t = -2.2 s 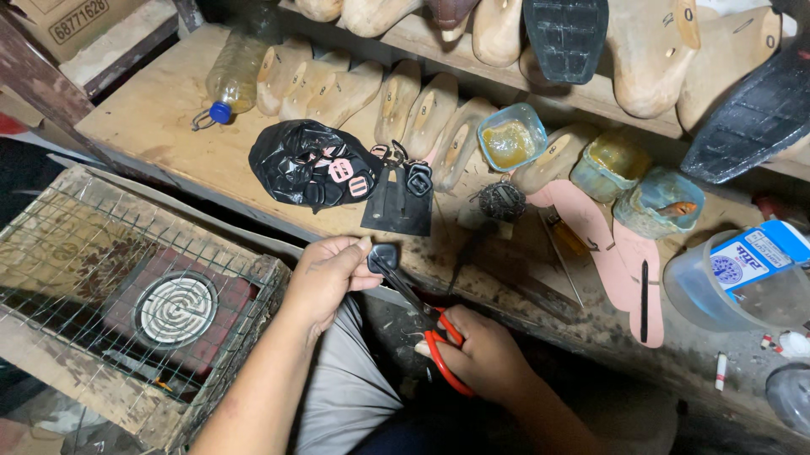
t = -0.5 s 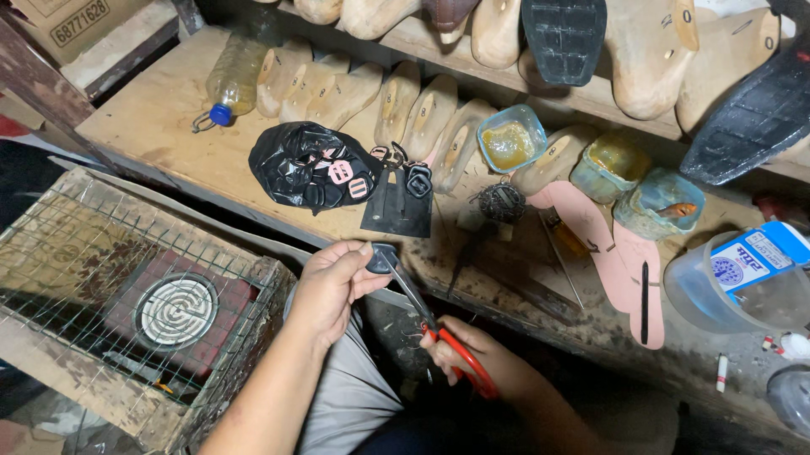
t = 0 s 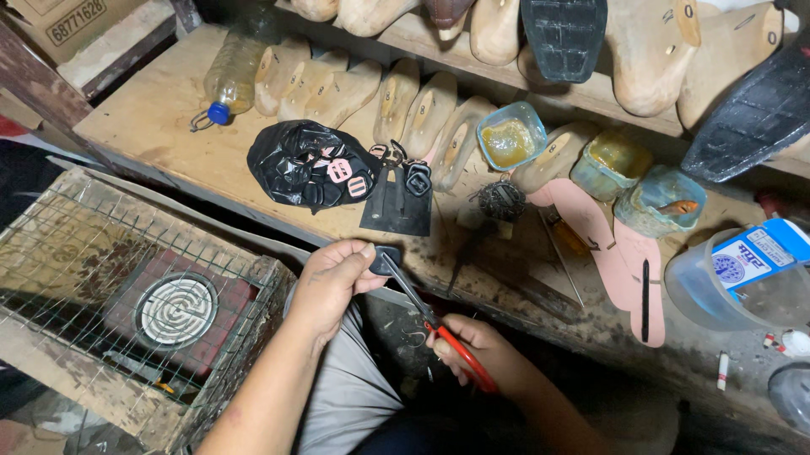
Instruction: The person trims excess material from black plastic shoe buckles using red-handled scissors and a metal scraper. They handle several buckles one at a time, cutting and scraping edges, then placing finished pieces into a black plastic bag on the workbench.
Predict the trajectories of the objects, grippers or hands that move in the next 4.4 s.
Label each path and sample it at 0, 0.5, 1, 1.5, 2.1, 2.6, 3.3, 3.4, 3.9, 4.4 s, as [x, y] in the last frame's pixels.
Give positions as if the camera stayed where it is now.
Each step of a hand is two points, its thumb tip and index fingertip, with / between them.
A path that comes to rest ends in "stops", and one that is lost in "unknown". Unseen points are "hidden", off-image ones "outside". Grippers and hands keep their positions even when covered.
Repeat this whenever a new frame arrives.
red-handled scissors: [438, 326] [436, 327] [437, 334] [430, 328] [435, 328] [426, 330] [432, 332] [432, 332] [585, 238] [584, 234]
black covered buckle: [385, 259] [386, 258] [383, 249] [384, 249] [382, 257] [380, 260] [383, 261] [383, 260] [361, 252] [397, 261]
left hand: [369, 250]/[382, 256] [371, 248]/[385, 255] [370, 247]/[377, 250] [369, 252]/[375, 246] [368, 246]/[377, 259] [361, 244]/[375, 253] [366, 247]/[378, 256] [363, 245]/[375, 255] [361, 256]/[364, 241] [391, 266]/[393, 249]
right hand: [435, 343]/[430, 346] [432, 343]/[437, 353] [430, 352]/[436, 356] [427, 350]/[421, 345] [432, 348]/[429, 349] [421, 355]/[444, 353] [423, 355]/[448, 358] [422, 358]/[451, 358] [575, 252]/[593, 257] [560, 254]/[572, 247]

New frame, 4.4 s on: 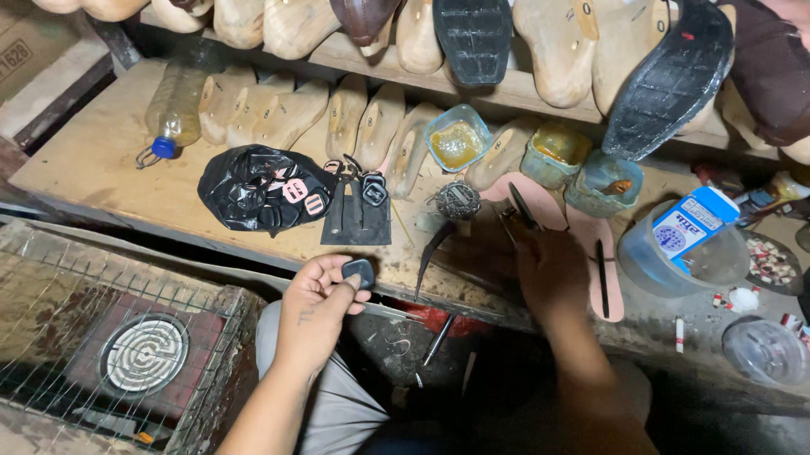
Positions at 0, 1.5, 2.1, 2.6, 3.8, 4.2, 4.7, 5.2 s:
red-handled scissors: [530, 224] [538, 239] stops
wooden-handled cobbler's hammer: [468, 263] [468, 263] [468, 263] [468, 263] [468, 263] [458, 264] [420, 269] [418, 266]
black covered buckle: [358, 273] [378, 288] [389, 273] [383, 287] [379, 296] [370, 270] stops
left hand: [353, 279]/[353, 262] [376, 300]/[376, 274] [385, 297]/[389, 274] [370, 290]/[383, 277] [375, 300]/[379, 282] [362, 283]/[370, 271] [373, 286]/[361, 259] [371, 287]/[358, 256]
right hand: [515, 245]/[526, 238] [394, 297]/[383, 286] [405, 285]/[392, 282] [402, 288]/[400, 276] [397, 302]/[393, 295] [470, 291]/[475, 256] [418, 294]/[423, 264] [420, 290]/[422, 265]

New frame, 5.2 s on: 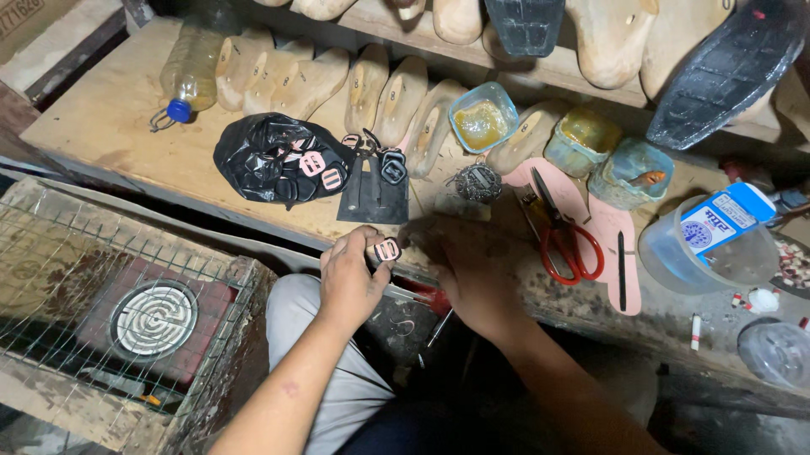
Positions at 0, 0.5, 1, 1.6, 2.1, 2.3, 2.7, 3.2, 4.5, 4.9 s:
wooden-handled cobbler's hammer: [437, 246] [427, 248] [414, 257] [413, 258] [429, 249] [434, 251] [431, 294] [417, 306] [436, 300] [453, 268]
black covered buckle: [386, 250] [386, 250] [386, 252] [387, 250] [380, 244] [370, 233] [377, 249] [378, 249] [397, 276] [391, 252]
left hand: [387, 265]/[375, 233] [386, 263]/[375, 234] [387, 262]/[371, 231] [386, 264]/[363, 222] [380, 251]/[376, 237] [363, 237]/[367, 226] [373, 250]/[378, 230] [377, 253]/[383, 233] [384, 281]/[402, 267] [381, 259]/[387, 250]
right hand: [437, 271]/[440, 246] [427, 271]/[423, 237] [417, 281]/[414, 244] [413, 283]/[418, 250] [435, 276]/[427, 274] [447, 273]/[453, 257] [420, 303]/[416, 285] [409, 312]/[405, 287] [410, 309]/[425, 306] [456, 284]/[462, 260]

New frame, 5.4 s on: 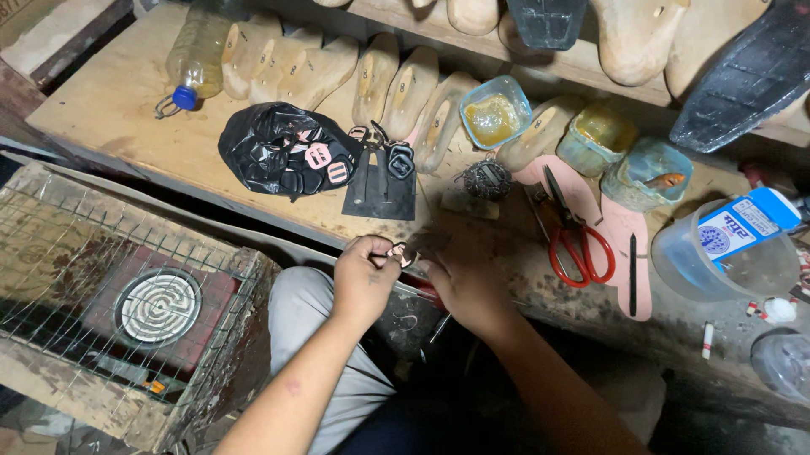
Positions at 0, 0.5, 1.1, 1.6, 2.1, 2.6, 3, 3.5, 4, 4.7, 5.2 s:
wooden-handled cobbler's hammer: [437, 250] [424, 233] [414, 229] [425, 243] [451, 239] [474, 276] [464, 280] [442, 316] [450, 319] [462, 289] [438, 312]
black covered buckle: [399, 254] [399, 254] [396, 251] [399, 251] [402, 251] [394, 249] [401, 264] [407, 265] [400, 261] [404, 277] [412, 272]
left hand: [396, 257]/[390, 251] [397, 258]/[385, 255] [395, 253]/[388, 255] [394, 253]/[387, 258] [395, 260]/[396, 243] [392, 255]/[396, 239] [399, 273]/[413, 251] [401, 274]/[417, 254] [391, 263]/[405, 246] [393, 277]/[410, 263] [399, 280]/[413, 254]
right hand: [425, 267]/[424, 249] [414, 251]/[413, 240] [405, 243]/[403, 235] [422, 262]/[420, 245] [448, 253]/[438, 230] [459, 286]/[448, 288] [452, 297]/[463, 326] [428, 306]/[428, 275] [427, 315]/[428, 283] [434, 296]/[426, 279] [422, 303]/[424, 290]

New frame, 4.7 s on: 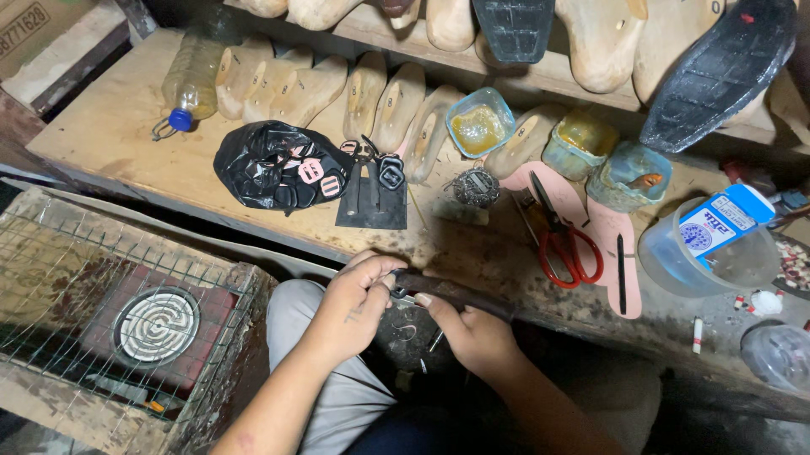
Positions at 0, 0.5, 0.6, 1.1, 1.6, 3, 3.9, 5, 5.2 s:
wooden-handled cobbler's hammer: [453, 293] [431, 317] [432, 319] [467, 252] [427, 241] [426, 247] [458, 258] [460, 260] [452, 258]
black covered buckle: [396, 283] [405, 279] [410, 279] [402, 244] [399, 251] [396, 250] [392, 179] stops
left hand: [386, 284]/[402, 270] [392, 287]/[405, 261] [398, 285]/[407, 259] [387, 259]/[390, 249] [393, 269]/[392, 262] [391, 266]/[392, 258] [370, 193]/[368, 193] [349, 196]/[332, 181] [330, 186]/[314, 175]
right hand: [426, 301]/[418, 284] [415, 309]/[417, 295] [419, 319]/[421, 304] [464, 286]/[471, 258] [423, 261]/[417, 236] [426, 270]/[414, 240] [449, 282]/[435, 252] [448, 278]/[441, 251] [445, 276]/[441, 248]

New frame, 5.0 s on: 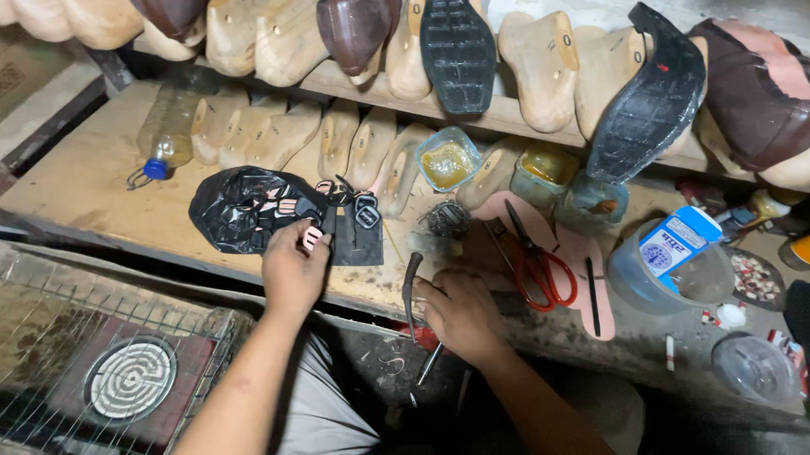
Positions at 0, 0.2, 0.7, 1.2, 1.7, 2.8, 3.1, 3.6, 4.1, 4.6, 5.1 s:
red-handled scissors: [533, 254] [533, 254] [533, 254] [526, 238] [529, 251] [378, 338] [376, 336] [363, 326] [361, 337] stops
pink and black buckle: [311, 236] [295, 222] [305, 220] [282, 231] [318, 264] [336, 275] stops
left hand: [324, 236]/[307, 223] [305, 227]/[289, 216] [305, 224]/[303, 204] [291, 233]/[289, 221] [316, 267]/[312, 243] [334, 279]/[335, 271] stops
right hand: [426, 311]/[417, 285] [423, 309]/[417, 282] [425, 309]/[417, 280] [517, 262]/[510, 250] [530, 274]/[548, 260] [385, 350]/[377, 365] [382, 348]/[375, 365] [363, 331]/[357, 351] [358, 350]/[362, 367] stops

